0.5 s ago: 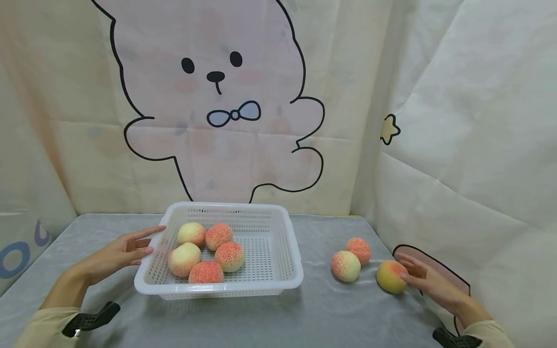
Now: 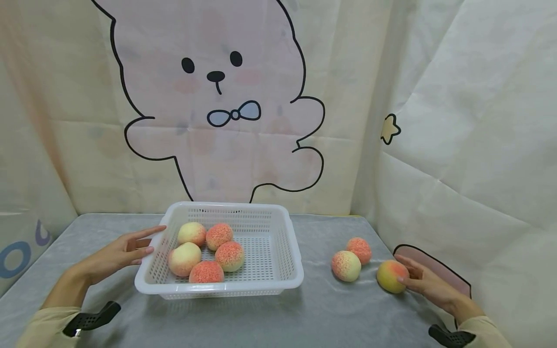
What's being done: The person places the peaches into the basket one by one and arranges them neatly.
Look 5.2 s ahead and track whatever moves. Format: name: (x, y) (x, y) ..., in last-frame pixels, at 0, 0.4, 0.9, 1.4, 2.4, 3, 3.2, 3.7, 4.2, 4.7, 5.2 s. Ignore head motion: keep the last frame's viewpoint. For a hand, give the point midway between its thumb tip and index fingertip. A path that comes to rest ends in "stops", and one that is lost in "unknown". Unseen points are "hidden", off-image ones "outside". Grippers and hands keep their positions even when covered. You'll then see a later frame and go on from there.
yellow peach with red blush: (393, 276) (392, 276) (392, 276) (396, 270) (385, 252) (364, 242) (357, 240) (344, 236) (330, 229) (315, 225) (295, 221)
right hand: (402, 269) (402, 271) (401, 271) (402, 264) (393, 247) (372, 237) (363, 234) (351, 231) (338, 224) (322, 220) (302, 216)

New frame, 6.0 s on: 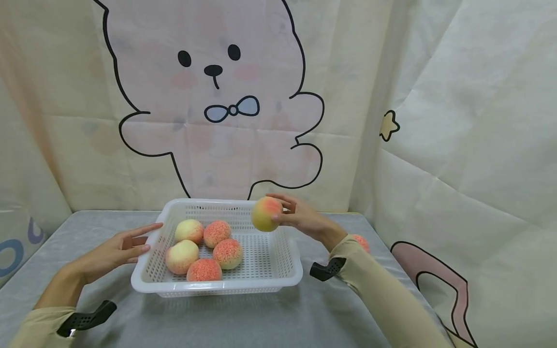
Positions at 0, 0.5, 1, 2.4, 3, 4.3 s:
yellow peach with red blush: (266, 214) (258, 212) (249, 215) (245, 228) (245, 234) (246, 235)
right hand: (271, 208) (261, 205) (251, 208) (247, 221) (248, 226) (256, 212)

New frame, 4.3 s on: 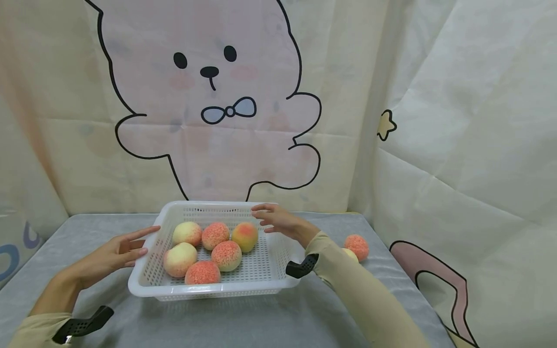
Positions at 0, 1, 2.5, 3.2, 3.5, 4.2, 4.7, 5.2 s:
pink speckled peach: (356, 247) (356, 247) (356, 247) (356, 247) (356, 247) (355, 246) (359, 241) (361, 229)
right hand: (254, 213) (285, 206) (353, 220) (364, 230) (364, 237) (360, 242) (364, 236) (366, 224)

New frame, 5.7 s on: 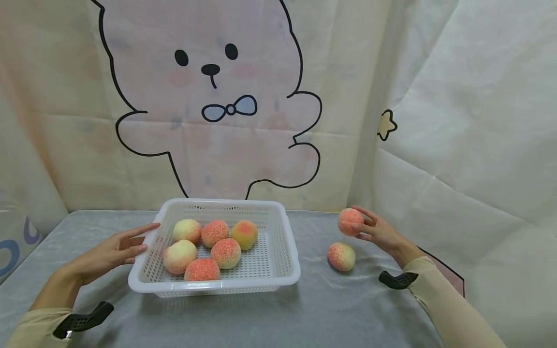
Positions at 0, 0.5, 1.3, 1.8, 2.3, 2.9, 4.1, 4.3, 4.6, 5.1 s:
pink speckled peach: (351, 221) (339, 219) (319, 225) (309, 227) (298, 229) (282, 235) (247, 262) (246, 266) stops
right hand: (357, 217) (345, 216) (325, 220) (313, 222) (302, 225) (285, 231) (246, 260) (246, 265) stops

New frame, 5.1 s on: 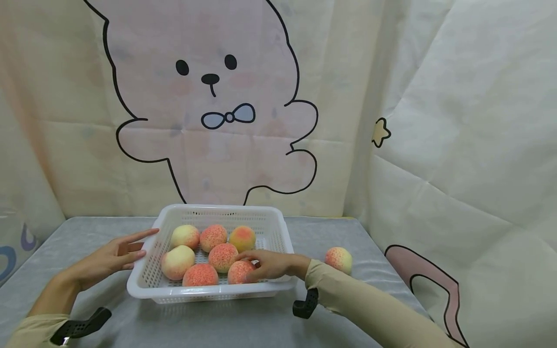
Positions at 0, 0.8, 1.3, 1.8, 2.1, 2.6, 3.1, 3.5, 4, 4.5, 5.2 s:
cream and pink speckled peach: (339, 261) (339, 261) (339, 261) (339, 261) (339, 261) (340, 261) (339, 261) (336, 249) (326, 237) (311, 232) (291, 229)
right hand: (240, 272) (262, 240) (287, 225) (319, 225) (335, 238) (343, 256) (340, 257) (339, 245) (328, 234) (314, 229) (294, 226)

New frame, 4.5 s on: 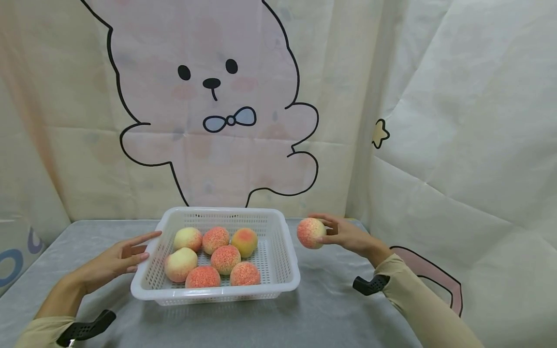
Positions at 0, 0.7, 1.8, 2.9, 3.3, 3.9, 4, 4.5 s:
cream and pink speckled peach: (312, 233) (292, 231) (263, 243) (261, 257) stops
right hand: (315, 230) (295, 228) (263, 243) (259, 255) (258, 243) (269, 227) (271, 224) unknown

